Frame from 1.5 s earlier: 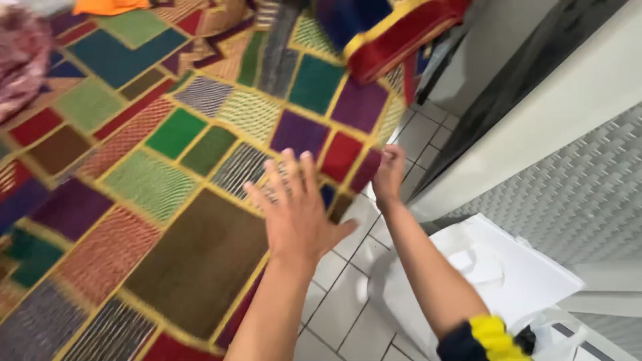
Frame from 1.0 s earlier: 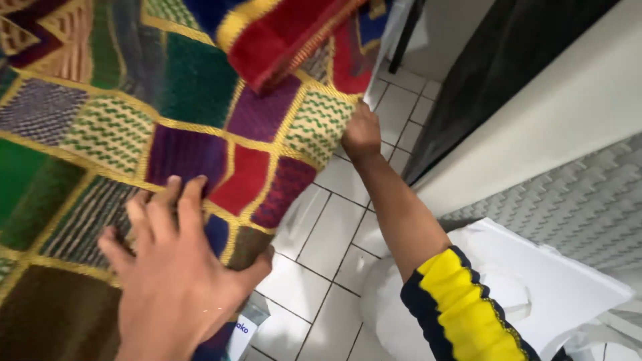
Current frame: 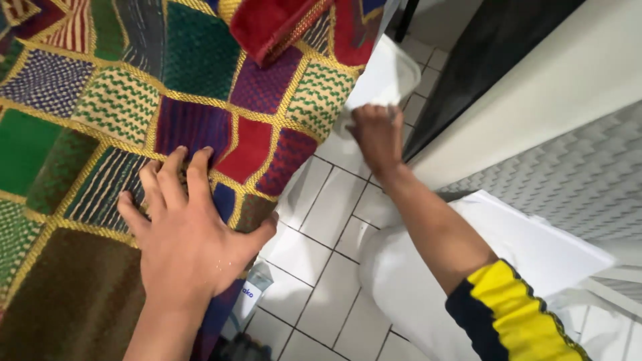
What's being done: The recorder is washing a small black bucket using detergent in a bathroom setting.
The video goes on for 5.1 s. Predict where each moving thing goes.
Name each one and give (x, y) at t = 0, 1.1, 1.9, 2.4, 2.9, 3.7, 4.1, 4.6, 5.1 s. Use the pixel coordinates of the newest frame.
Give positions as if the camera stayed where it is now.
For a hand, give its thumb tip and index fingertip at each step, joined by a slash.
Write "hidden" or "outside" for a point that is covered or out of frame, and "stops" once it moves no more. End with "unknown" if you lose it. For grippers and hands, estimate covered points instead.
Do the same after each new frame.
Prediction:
white plastic storage bin: (363, 112) hidden (266, 282) (276, 277) (272, 288) (268, 302) (265, 309) outside outside
white bin lid with barcode label: (379, 80) hidden (266, 262) (267, 246) (264, 247) (258, 249) (256, 259) (271, 322) (281, 357)
clear container with green lid and yellow handle: hidden hidden hidden hidden hidden hidden hidden (280, 262) (292, 283)
white Miyako cardboard box: (251, 289) (251, 289) (251, 289) (251, 289) (247, 292) (243, 294) (226, 291) (219, 317) (219, 317)
right hand: (348, 129)/(357, 119) (348, 76)/(363, 50) (284, 257)/(287, 255) (290, 261)/(277, 249) (303, 279)/(296, 270) (287, 254)/(279, 244) (294, 267)/(286, 258) outside/(315, 358) outside

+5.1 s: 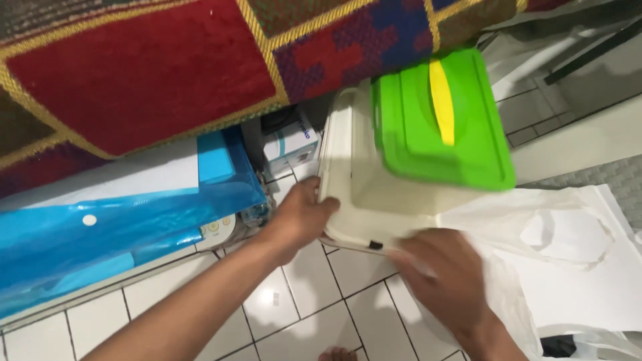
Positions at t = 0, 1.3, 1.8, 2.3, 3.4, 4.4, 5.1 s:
white plastic storage bin: (376, 201) (382, 168) stops
white bin lid with barcode label: (371, 175) (280, 268) (178, 323) (219, 292) (245, 260) stops
clear container with green lid and yellow handle: (439, 118) hidden (548, 119) (559, 137) (459, 121) stops
yellow-green and white detergent packet: hidden hidden (336, 201) (336, 201) (315, 211) (361, 184) (313, 150)
purple So Klin detergent packet: hidden (392, 149) (392, 149) (392, 149) (392, 149) hidden (371, 180)
left hand: (338, 201)/(337, 192) (249, 253)/(265, 228) (56, 339)/(76, 314) (245, 343)/(254, 302) (308, 248)/(316, 236) (349, 163)/(360, 170) (307, 179)/(296, 160)

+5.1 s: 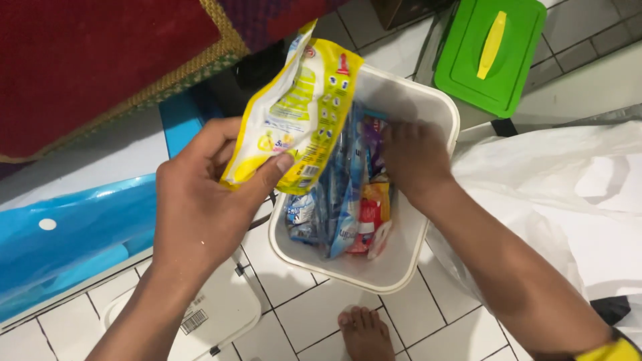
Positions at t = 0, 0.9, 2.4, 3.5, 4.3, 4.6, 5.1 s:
yellow-green and white detergent packet: (296, 115) hidden (318, 170) (334, 178) (253, 158) (281, 174) (347, 187)
small gold Kispray sachet: hidden (313, 178) (299, 225) (295, 230) (202, 208) (223, 203) (319, 205)
purple So Klin detergent packet: (376, 140) (385, 181) (413, 159) (408, 190) stops
yellow Daia detergent packet: hidden hidden hidden (380, 143) (377, 149) (411, 119) (443, 136)
left hand: (285, 161)/(270, 135) (333, 189)/(321, 139) (312, 236)/(312, 215) (290, 227)/(290, 238) (214, 218)/(220, 219) (236, 217)/(241, 221) (330, 212)/(335, 215)
right hand: (397, 155)/(395, 132) (395, 152)/(370, 144) (434, 137)/(449, 124) (391, 155)/(381, 138) (375, 154)/(384, 147) (427, 137)/(446, 123) (430, 157)/(463, 98)

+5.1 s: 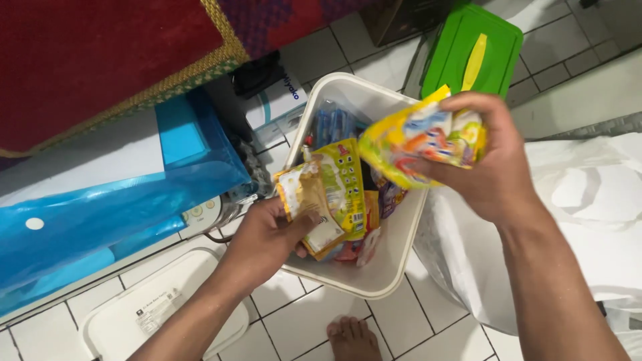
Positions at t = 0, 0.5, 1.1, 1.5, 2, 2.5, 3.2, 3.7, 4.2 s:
yellow-green and white detergent packet: (336, 191) (346, 179) hidden hidden hidden hidden hidden hidden hidden
yellow Daia detergent packet: (426, 140) (381, 129) stops
blue Proclin sachet strip: (333, 130) (333, 130) (342, 166) (362, 163) (391, 166) (357, 155) stops
blue and white Ekonomi sachet: (292, 213) (292, 213) (277, 211) (266, 210) (250, 208) (235, 222) (314, 227) (264, 220) (245, 284)
red sachet: (353, 249) (353, 249) (353, 249) (353, 249) (353, 249) (327, 239) (336, 172) (337, 145) (313, 234)
left hand: (320, 215)/(324, 218) (304, 153)/(305, 103) (300, 225)/(303, 211) (303, 222)/(307, 212) (255, 202)/(260, 195) (232, 202)/(246, 183) (314, 194)/(310, 205) (257, 172)/(279, 181) (286, 233)/(286, 245)
right hand: (416, 162)/(445, 107) (364, 224)/(342, 209) (372, 245)/(339, 229) (405, 182)/(360, 192) (350, 317)/(349, 311) (349, 229)/(340, 225) (346, 178)/(334, 171) (344, 153)/(341, 128) (336, 330)/(341, 326)

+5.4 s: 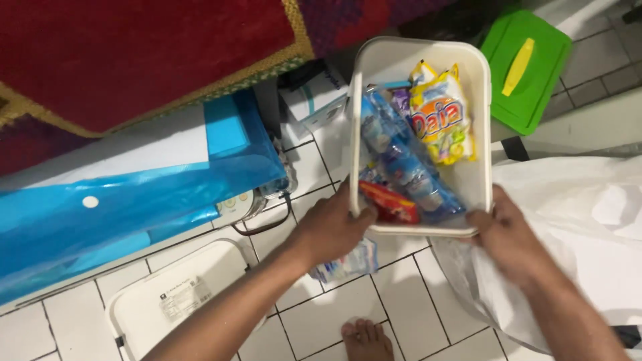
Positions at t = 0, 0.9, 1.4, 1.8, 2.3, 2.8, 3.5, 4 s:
white plastic storage bin: (421, 137) (419, 76) (449, 85) (449, 85) (449, 85) (432, 96) (439, 99) (430, 77)
white bin lid with barcode label: (185, 303) (185, 303) (201, 286) (386, 261) (474, 74) (447, 65) (452, 64) (440, 47)
yellow Daia detergent packet: (439, 116) (424, 52) (431, 57) (431, 57) hidden hidden hidden hidden
blue Proclin sachet strip: (406, 158) (401, 90) (415, 95) (415, 95) hidden hidden hidden hidden
blue and white Ekonomi sachet: (346, 261) hidden hidden hidden (324, 275) (353, 179) (349, 168) (364, 145)
red sachet: (389, 204) (406, 119) (420, 121) (420, 121) (420, 121) hidden hidden hidden
right hand: (474, 212)/(467, 188) (477, 110)/(483, 91) (239, 296)/(255, 277) (462, 275)/(468, 261) (463, 126)/(549, 115) (418, 124)/(460, 134) (413, 126)/(475, 135) (423, 76)/(470, 73)

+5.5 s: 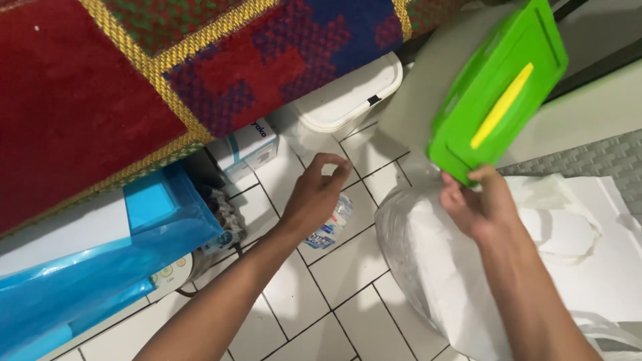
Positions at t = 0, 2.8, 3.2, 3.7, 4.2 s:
blue and white Ekonomi sachet: (328, 226) (152, 349) hidden hidden hidden
left hand: (347, 169)/(341, 170) (142, 350)/(151, 335) unknown
right hand: (469, 174)/(460, 163) (346, 184)/(340, 185) unknown

